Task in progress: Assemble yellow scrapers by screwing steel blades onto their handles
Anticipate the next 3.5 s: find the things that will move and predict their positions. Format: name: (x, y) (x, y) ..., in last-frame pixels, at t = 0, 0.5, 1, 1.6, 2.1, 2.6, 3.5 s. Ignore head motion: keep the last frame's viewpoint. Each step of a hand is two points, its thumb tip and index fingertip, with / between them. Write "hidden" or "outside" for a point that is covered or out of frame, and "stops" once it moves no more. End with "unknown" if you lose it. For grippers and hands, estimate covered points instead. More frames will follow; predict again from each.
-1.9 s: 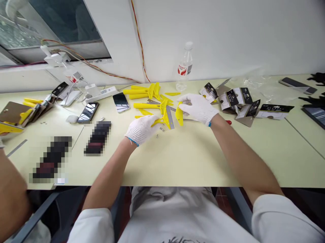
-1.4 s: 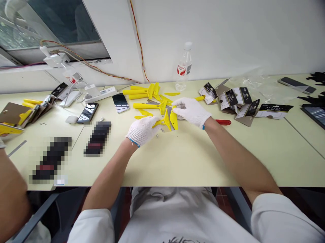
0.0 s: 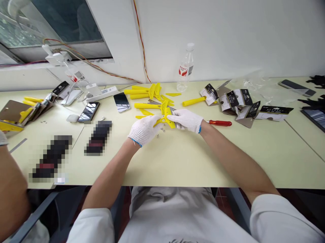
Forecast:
yellow scraper handle: (160, 121) (161, 121) (159, 115) (151, 118) (150, 119) (153, 122) (156, 121)
yellow clamp plate: (170, 119) (169, 119) (161, 119) (154, 118) (153, 119) (156, 121) (159, 124)
steel scraper blade: (173, 117) (173, 118) (164, 117) (156, 116) (156, 118) (159, 121) (163, 126)
left hand: (161, 123)/(159, 123) (160, 123)/(160, 120) (159, 118)/(154, 127) (150, 113)/(146, 122) (149, 118)/(145, 126) (151, 122)/(146, 127) (153, 121)/(150, 126)
right hand: (166, 117)/(168, 117) (164, 118)/(174, 122) (155, 124)/(166, 126) (169, 111)/(171, 118) (164, 117)/(163, 116) (159, 114)/(161, 114) (156, 117)/(157, 114)

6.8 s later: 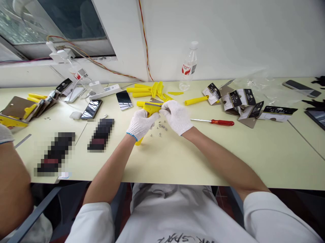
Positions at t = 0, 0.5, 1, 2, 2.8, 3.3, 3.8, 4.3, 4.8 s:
yellow scraper handle: hidden hidden (146, 113) (146, 104) (147, 107) stops
yellow clamp plate: hidden hidden (149, 108) (149, 100) (150, 103) stops
steel scraper blade: (154, 105) (156, 107) (152, 104) (150, 96) (151, 99) (152, 100) stops
red-handled screwdriver: (212, 122) (212, 122) (212, 122) (194, 117) (185, 121) stops
right hand: (160, 111)/(158, 110) (162, 112)/(162, 109) (172, 107)/(176, 107) (190, 124)/(185, 120) (185, 127)/(180, 120) (184, 127)/(180, 121) (185, 126)/(189, 130) (184, 127)/(188, 131) (183, 127)/(186, 135)

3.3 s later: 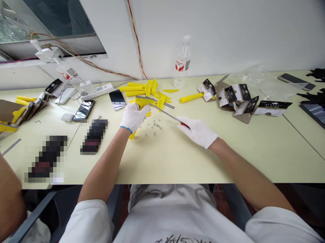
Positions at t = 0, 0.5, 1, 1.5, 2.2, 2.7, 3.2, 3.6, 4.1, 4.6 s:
left hand: (147, 108)/(146, 115) (146, 107)/(146, 110) (145, 106)/(145, 110) (145, 107)/(147, 108) (143, 104)/(145, 105) (142, 104)/(142, 106) (143, 105)/(140, 110) (144, 105)/(142, 108) stops
right hand: (179, 125)/(175, 119) (180, 125)/(184, 128) (179, 126)/(184, 130) (177, 126)/(182, 134) (177, 124)/(180, 131) (178, 123)/(180, 128) (180, 122)/(182, 126) (178, 125)/(183, 127) stops

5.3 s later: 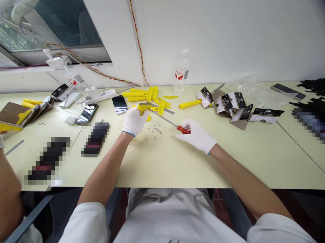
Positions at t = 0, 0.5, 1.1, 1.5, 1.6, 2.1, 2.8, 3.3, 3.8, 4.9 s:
yellow scraper handle: (142, 111) (142, 111) (142, 111) (141, 111) (141, 111) (142, 111) (142, 110) (143, 111) hidden (135, 104)
yellow clamp plate: (144, 107) (144, 107) (145, 107) (144, 107) (144, 107) (144, 107) (145, 107) (145, 108) hidden (136, 103)
red-handled screwdriver: (176, 126) (176, 125) (178, 128) (177, 124) (177, 123) (177, 125) (177, 124) (175, 126) (175, 127) (190, 114)
right hand: (176, 132)/(181, 131) (177, 128)/(183, 136) (176, 127)/(179, 134) (179, 128)/(181, 131) (178, 128)/(180, 132) (178, 128)/(183, 130) (178, 128)/(181, 131) (176, 129)/(184, 138) (174, 128)/(179, 137) (195, 118)/(195, 120)

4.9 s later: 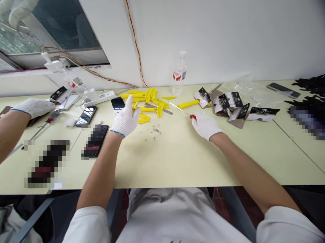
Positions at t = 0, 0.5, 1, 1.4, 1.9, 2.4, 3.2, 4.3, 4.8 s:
yellow scraper handle: (134, 106) (138, 107) (135, 107) (125, 105) (113, 104) (142, 114) (147, 114) stops
yellow clamp plate: (136, 105) (141, 107) (138, 107) (129, 103) (117, 100) (146, 111) (152, 110) (156, 112) (154, 112)
steel scraper blade: hidden (143, 105) (140, 104) (133, 101) (119, 97) (149, 109) (155, 108) (159, 110) (157, 108)
left hand: (138, 109)/(133, 100) (140, 113)/(137, 106) (135, 113)/(135, 103) (129, 111)/(126, 100) (117, 108)/(114, 103) (141, 117)/(141, 112) (147, 119)/(147, 115) (151, 120)/(152, 116) (150, 119)/(152, 117)
right hand: (194, 118)/(194, 120) (172, 121)/(173, 119) (150, 129)/(150, 129) (148, 128)/(148, 127) (147, 129)/(147, 129) (154, 113)/(154, 114) (148, 119)/(154, 118) (158, 116)/(160, 113) (158, 116)/(161, 117)

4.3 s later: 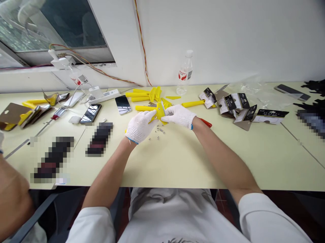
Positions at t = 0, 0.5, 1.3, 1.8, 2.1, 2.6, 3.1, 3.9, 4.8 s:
yellow scraper handle: (155, 116) (153, 114) (153, 115) (154, 115) (156, 112) (156, 112) (146, 112) (143, 125) (149, 130)
yellow clamp plate: (160, 111) (159, 111) (158, 111) (159, 112) (159, 110) (159, 111) (149, 109) (149, 111) (155, 113)
steel scraper blade: (164, 109) (162, 106) (161, 106) (162, 109) (162, 107) (162, 108) (151, 106) (151, 107) (157, 110)
left hand: (155, 119)/(156, 115) (154, 118)/(156, 116) (153, 118)/(154, 115) (154, 119)/(155, 113) (154, 118)/(159, 112) (155, 117)/(161, 117) (148, 111)/(149, 107) (148, 112)/(147, 111) (159, 120)/(158, 117)
right hand: (162, 115)/(164, 112) (163, 115)/(166, 116) (160, 118)/(161, 119) (159, 116)/(161, 113) (159, 114)/(160, 113) (158, 113)/(158, 114) (158, 114)/(162, 120) (164, 122)/(163, 125) (160, 117)/(159, 119)

